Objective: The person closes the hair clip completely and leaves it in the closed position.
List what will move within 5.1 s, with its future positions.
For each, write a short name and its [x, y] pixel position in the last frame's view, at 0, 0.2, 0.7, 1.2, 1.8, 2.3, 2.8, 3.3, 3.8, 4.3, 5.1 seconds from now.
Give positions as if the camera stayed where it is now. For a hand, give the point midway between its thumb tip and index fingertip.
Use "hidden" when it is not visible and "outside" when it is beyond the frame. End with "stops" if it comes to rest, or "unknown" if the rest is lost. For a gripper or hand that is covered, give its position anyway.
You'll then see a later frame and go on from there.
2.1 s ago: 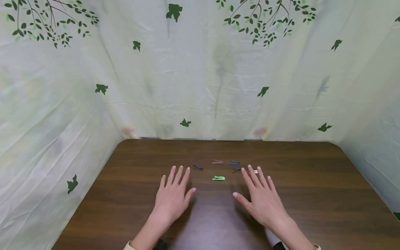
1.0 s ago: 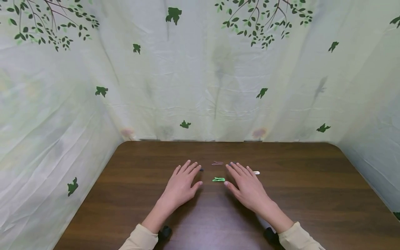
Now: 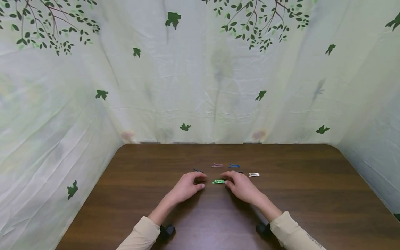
green snap hair clip: [219, 182] [219, 182] [219, 182] [219, 182] [219, 184] [220, 182] [221, 181] [222, 181] [224, 186] [227, 190] [221, 195]
left hand: [200, 181] [201, 182] [201, 182] [201, 182] [202, 183] [201, 183] [203, 181] [203, 181] [206, 187] [209, 191] [214, 196]
right hand: [217, 179] [217, 179] [215, 181] [215, 183] [216, 184] [216, 183] [217, 182] [219, 181] [222, 186] [224, 190] [219, 195]

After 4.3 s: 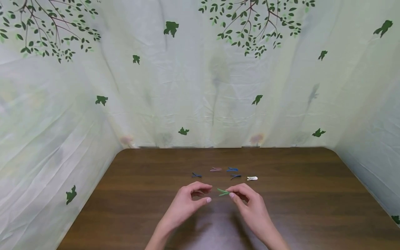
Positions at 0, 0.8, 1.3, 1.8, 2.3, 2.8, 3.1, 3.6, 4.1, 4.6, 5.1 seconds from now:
green snap hair clip: [224, 192] [219, 198] [218, 197] [218, 197] [218, 200] [219, 198] [219, 197] [217, 197] [216, 200] [213, 200] [211, 199]
left hand: [207, 193] [212, 198] [211, 197] [210, 198] [209, 200] [210, 200] [210, 199] [208, 199] [205, 200] [202, 199] [200, 200]
right hand: [222, 193] [217, 197] [217, 197] [217, 197] [216, 198] [216, 198] [217, 197] [215, 198] [213, 202] [210, 201] [207, 201]

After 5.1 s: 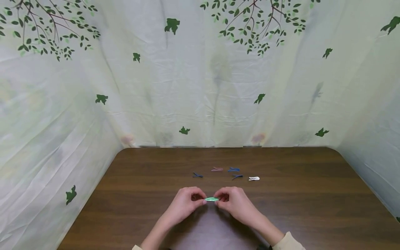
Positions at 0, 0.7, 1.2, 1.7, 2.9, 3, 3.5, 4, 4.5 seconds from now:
left hand: [201, 201] [198, 199] [197, 199] [197, 200] [184, 176] stops
right hand: [209, 201] [206, 200] [207, 201] [207, 198] [197, 178] stops

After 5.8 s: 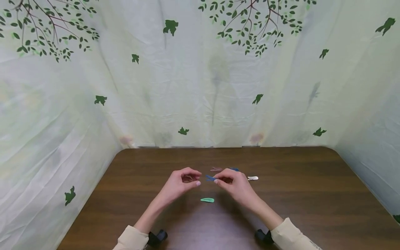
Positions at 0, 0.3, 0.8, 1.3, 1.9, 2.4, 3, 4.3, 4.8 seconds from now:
blue snap hair clip: [211, 178] [214, 181] [220, 189] [224, 196] [221, 200] stops
left hand: [196, 179] [198, 183] [202, 192] [206, 198] [212, 203] [211, 203] [209, 204] [210, 201] [211, 200]
right hand: [208, 181] [211, 184] [218, 192] [221, 198] [219, 201] [217, 200] [216, 201] [217, 199] [218, 202]

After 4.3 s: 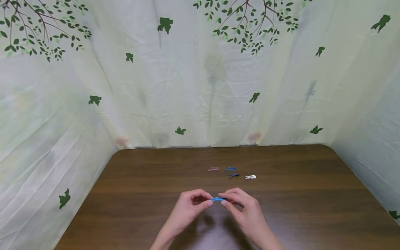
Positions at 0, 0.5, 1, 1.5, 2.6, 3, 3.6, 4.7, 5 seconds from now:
left hand: [207, 201] [208, 200] [211, 198] [211, 196] [212, 198] [211, 201] [212, 201] [203, 181] [201, 173]
right hand: [214, 199] [215, 202] [218, 200] [218, 198] [219, 200] [219, 201] [220, 201] [217, 182] [214, 176]

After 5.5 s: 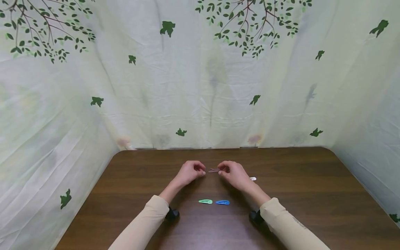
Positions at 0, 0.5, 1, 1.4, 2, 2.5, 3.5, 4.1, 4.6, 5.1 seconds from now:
pink snap hair clip: [214, 170] [214, 170] [212, 170] [211, 171] [211, 172] [212, 172] [217, 175] [218, 180] [220, 182] [222, 188]
left hand: [199, 171] [200, 173] [200, 173] [199, 173] [199, 173] [199, 173] [199, 176] [199, 179] [201, 186] [204, 194]
right hand: [213, 170] [212, 169] [209, 170] [208, 173] [208, 174] [209, 173] [213, 174] [216, 179] [219, 183] [221, 189]

